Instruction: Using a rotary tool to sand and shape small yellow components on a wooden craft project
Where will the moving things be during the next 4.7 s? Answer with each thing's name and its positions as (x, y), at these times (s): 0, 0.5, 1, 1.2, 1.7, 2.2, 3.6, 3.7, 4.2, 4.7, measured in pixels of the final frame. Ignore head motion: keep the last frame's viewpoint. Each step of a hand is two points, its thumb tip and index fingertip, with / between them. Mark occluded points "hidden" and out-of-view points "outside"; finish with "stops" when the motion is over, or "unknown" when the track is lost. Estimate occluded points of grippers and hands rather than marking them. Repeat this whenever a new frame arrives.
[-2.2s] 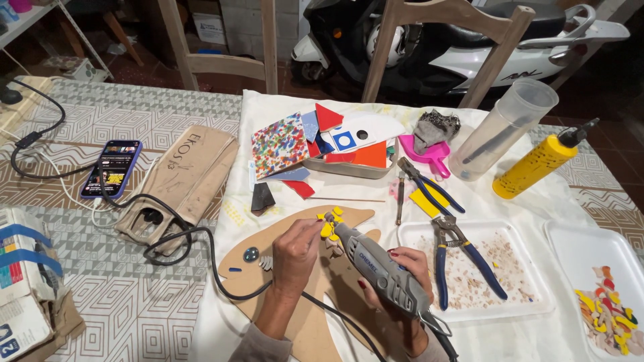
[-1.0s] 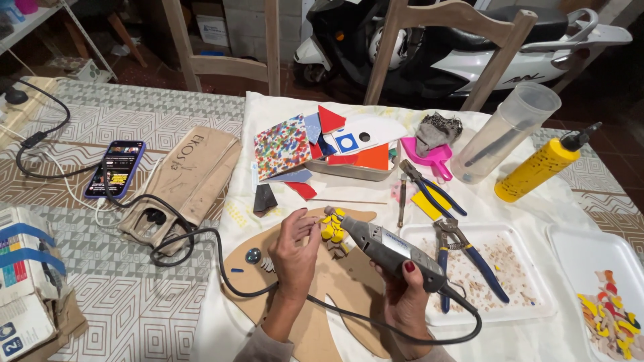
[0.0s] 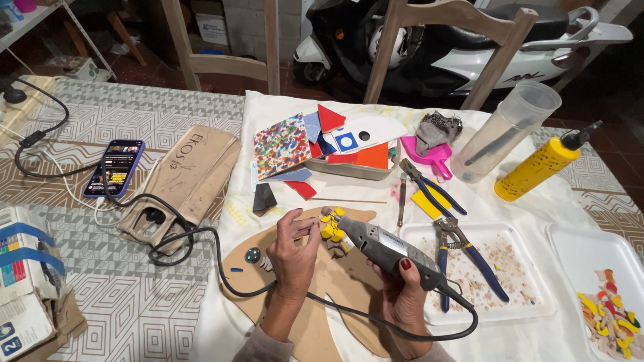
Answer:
grey Dremel rotary tool: (389, 252) (388, 253) (386, 256) (384, 257) (387, 253) (380, 260) (375, 259) stops
right hand: (401, 261)/(392, 251) (402, 262)/(392, 253) (395, 269)/(399, 249) (391, 270)/(395, 248) (396, 267)/(405, 249) (383, 278)/(392, 254) (378, 277)/(389, 254) (379, 276)/(387, 254) (375, 282)/(387, 258) (376, 281)/(389, 257)

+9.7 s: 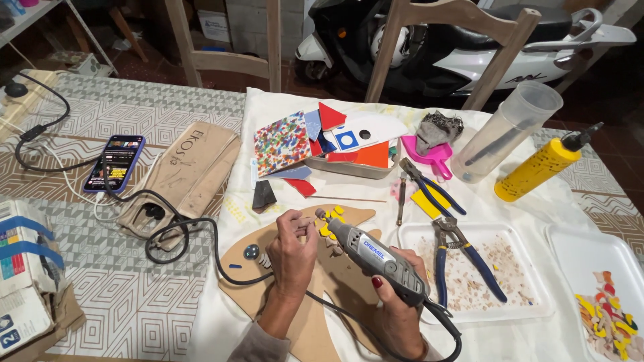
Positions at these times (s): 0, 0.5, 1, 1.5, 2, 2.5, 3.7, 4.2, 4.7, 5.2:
left hand: (309, 224)/(299, 216) (307, 225)/(297, 216) (308, 224)/(297, 218) (309, 223)/(302, 216) (310, 225)/(289, 215) (314, 228)/(301, 217) (312, 221)/(314, 212) (308, 224)/(311, 219) stops

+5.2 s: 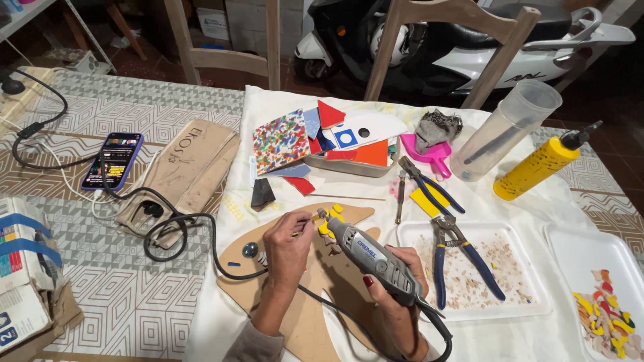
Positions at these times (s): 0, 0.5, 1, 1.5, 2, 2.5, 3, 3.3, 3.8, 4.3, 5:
grey Dremel rotary tool: (373, 259) (374, 259) (374, 259) (393, 241) (395, 241) (388, 250) (384, 250) (387, 246) (381, 250) (380, 249) (394, 240)
small yellow tile piece: (314, 217) (314, 218) (315, 218) (298, 210) (313, 215) (289, 234) stops
left hand: (308, 221)/(311, 217) (310, 220)/(314, 218) (309, 220)/(313, 218) (301, 218)/(296, 195) (312, 220)/(308, 215) (306, 220)/(285, 214) (305, 219)/(285, 215) (303, 221)/(285, 217) (307, 217)/(286, 217) (306, 217)/(285, 215) (304, 218)/(307, 213)
right hand: (370, 278)/(386, 253) (369, 278)/(386, 252) (370, 278)/(387, 253) (402, 258)/(415, 233) (408, 250)/(413, 239) (401, 262)/(408, 242) (397, 263)/(406, 241) (400, 259)/(407, 238) (395, 264)/(400, 243) (393, 263)/(403, 241) (407, 250)/(406, 241)

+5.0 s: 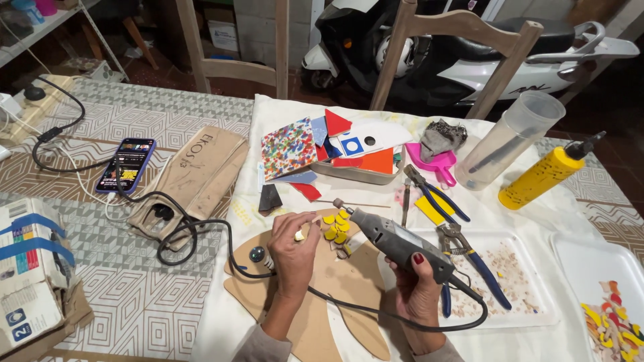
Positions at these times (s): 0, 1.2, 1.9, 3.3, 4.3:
grey Dremel rotary tool: (401, 246) (395, 251) (393, 252) (395, 250) (388, 253)
left hand: (313, 221)/(317, 216) (318, 224)/(291, 221) (317, 223)/(291, 219) (318, 219)/(316, 224) (317, 223)/(290, 219)
right hand: (414, 256)/(413, 248) (408, 259)/(411, 244) (405, 262)/(409, 243) (408, 259)/(401, 250) (401, 264)/(403, 250)

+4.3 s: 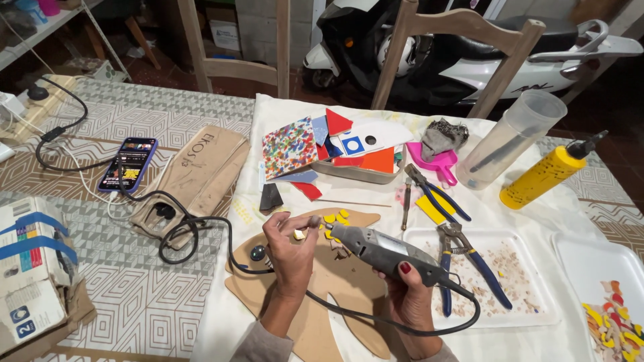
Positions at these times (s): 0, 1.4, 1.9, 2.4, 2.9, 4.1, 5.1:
left hand: (318, 223)/(290, 219) (315, 222)/(288, 218) (317, 221)/(288, 218) (318, 220)/(287, 218) (315, 223)/(287, 219) (313, 218)/(310, 216) (315, 218)/(310, 220)

